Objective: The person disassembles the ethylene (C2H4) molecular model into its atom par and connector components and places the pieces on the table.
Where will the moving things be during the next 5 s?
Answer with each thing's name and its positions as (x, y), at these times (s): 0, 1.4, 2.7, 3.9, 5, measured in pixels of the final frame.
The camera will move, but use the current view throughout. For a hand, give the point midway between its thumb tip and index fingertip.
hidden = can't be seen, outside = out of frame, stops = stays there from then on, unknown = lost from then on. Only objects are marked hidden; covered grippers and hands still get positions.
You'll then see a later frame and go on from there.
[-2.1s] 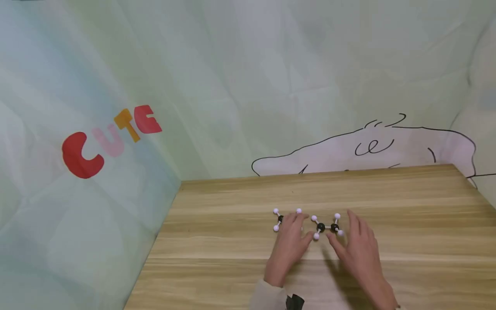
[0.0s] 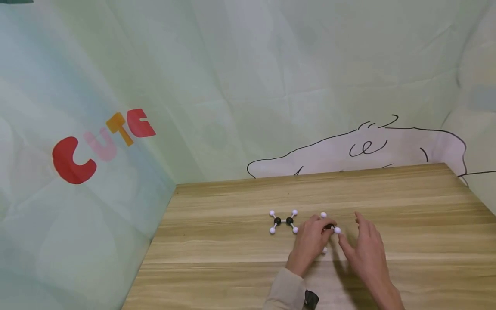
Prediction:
ethylene ball-and-stick model: (328, 231) (322, 234) (293, 223) (300, 228) (299, 230)
white atom ball: (337, 230) (337, 232) (358, 225) (337, 218) (331, 217)
white atom ball: (323, 215) (315, 218) hidden (297, 219) (296, 220)
short white connector rod: hidden (330, 230) (303, 214) (309, 221) (309, 224)
black atom ball: (329, 226) (322, 228) (291, 213) (301, 220) (301, 222)
left hand: (325, 225) (320, 229) (293, 216) (297, 221) (297, 223)
right hand: (337, 222) (324, 229) (345, 224) (326, 217) (322, 216)

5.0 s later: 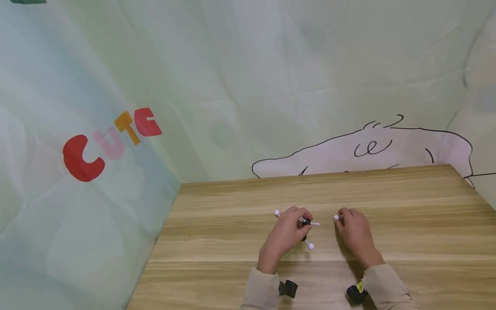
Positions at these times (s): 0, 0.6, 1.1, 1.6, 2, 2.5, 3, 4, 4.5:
ethylene ball-and-stick model: (305, 229) (305, 229) (308, 231) (309, 232) (308, 234) (308, 233) (301, 227) (291, 222) (296, 222)
white atom ball: (301, 219) (302, 218) (304, 219) (305, 220) (303, 220) (305, 220) (298, 217) (292, 207) (298, 205)
short white connector rod: (315, 223) (315, 223) (318, 225) (318, 226) (317, 227) (318, 227) (325, 225) (338, 242) (339, 242)
black atom ball: (306, 221) (307, 221) (310, 223) (312, 224) (311, 226) (311, 225) (302, 221) (294, 213) (301, 215)
left hand: (302, 222) (301, 222) (304, 223) (305, 225) (304, 227) (304, 227) (294, 222) (288, 213) (294, 215)
right hand: (327, 216) (328, 214) (307, 223) (308, 225) (309, 226) (310, 227) (320, 224) (329, 241) (328, 242)

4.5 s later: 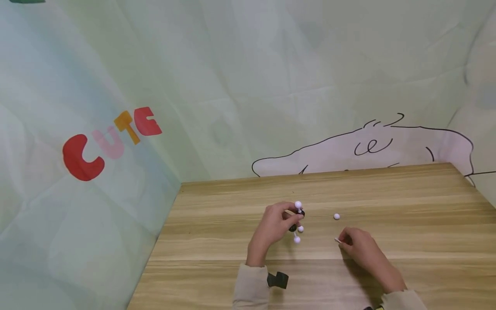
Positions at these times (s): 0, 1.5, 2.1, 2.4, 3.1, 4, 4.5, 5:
ethylene ball-and-stick model: (296, 221) (306, 231) (303, 241) (301, 243) (300, 242) (296, 243) (286, 235) (292, 227)
white atom ball: (298, 204) (319, 223) (316, 230) (316, 231) (317, 232) (314, 232) (356, 213) (345, 215)
short white connector rod: hidden hidden hidden hidden hidden (309, 236) (295, 224) (298, 217)
black atom ball: (301, 214) hidden (310, 241) (308, 243) (306, 242) (302, 243) (292, 232) (296, 223)
left hand: (294, 214) (309, 227) (304, 237) (304, 238) (303, 238) (294, 238) (284, 227) (288, 224)
right hand: (328, 241) (306, 223) (303, 230) (303, 232) (304, 233) (310, 227) (343, 211) (334, 215)

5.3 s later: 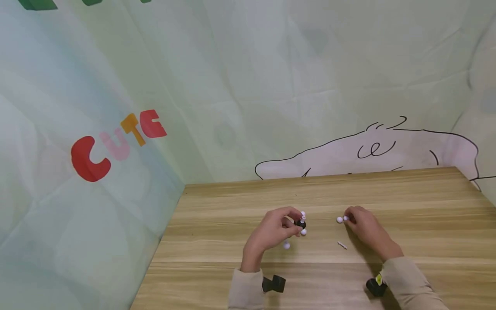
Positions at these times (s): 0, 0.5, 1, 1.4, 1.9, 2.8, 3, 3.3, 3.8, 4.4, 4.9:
ethylene ball-and-stick model: (295, 229) (297, 230) (300, 230) (302, 228) (304, 230) (302, 239) (302, 240) (301, 243) (297, 250) (296, 246) (296, 234)
short white connector rod: (303, 218) (305, 219) (305, 218) (309, 221) (312, 225) (311, 234) (311, 235) (310, 237) (318, 226) (348, 206) (347, 240)
black atom ball: (301, 224) (304, 226) (305, 225) (308, 226) (309, 229) (309, 240) (309, 241) (308, 244) (303, 252) (304, 242) (301, 225)
left hand: (293, 224) (294, 225) (295, 224) (299, 226) (302, 231) (301, 239) (300, 240) (298, 243) (294, 249) (295, 241) (293, 225)
right hand: (334, 218) (334, 218) (336, 209) (308, 214) (301, 225) (301, 230) (300, 231) (300, 232) (318, 217) (340, 204) (338, 237)

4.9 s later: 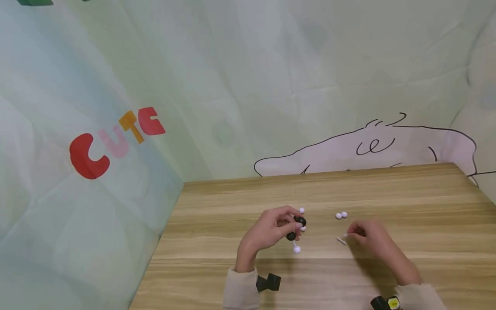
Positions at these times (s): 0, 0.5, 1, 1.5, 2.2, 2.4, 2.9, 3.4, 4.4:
ethylene ball-and-stick model: (295, 231) (295, 231) (296, 232) (298, 232) (306, 230) (305, 232) (306, 235) (306, 245) (298, 245)
black atom ball: (301, 221) (301, 222) (302, 223) (305, 224) (317, 225) (319, 227) (321, 230) (322, 233) hidden
left hand: (293, 221) (293, 221) (294, 222) (297, 223) (305, 227) (305, 226) (304, 236) (303, 240) (293, 240)
right hand: (337, 234) (334, 238) (334, 238) (335, 238) (313, 221) (308, 224) (307, 230) (308, 234) unknown

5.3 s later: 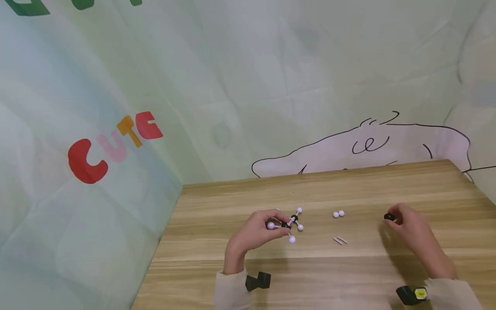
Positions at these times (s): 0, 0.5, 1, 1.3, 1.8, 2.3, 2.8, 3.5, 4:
ethylene ball-and-stick model: (286, 226) (287, 223) (286, 221) (286, 217) (294, 218) (303, 223) (304, 226) (303, 230) (294, 225)
short white connector rod: (292, 220) (293, 219) (293, 216) (292, 211) (304, 217) (313, 225) (313, 227) (312, 233) (320, 229)
left hand: (281, 227) (282, 224) (282, 221) (279, 216) (287, 219) (295, 224) (297, 226) (295, 231) (285, 228)
right hand: (375, 217) (374, 226) (374, 225) (374, 224) (355, 203) (308, 222) (304, 227) (304, 232) (317, 229)

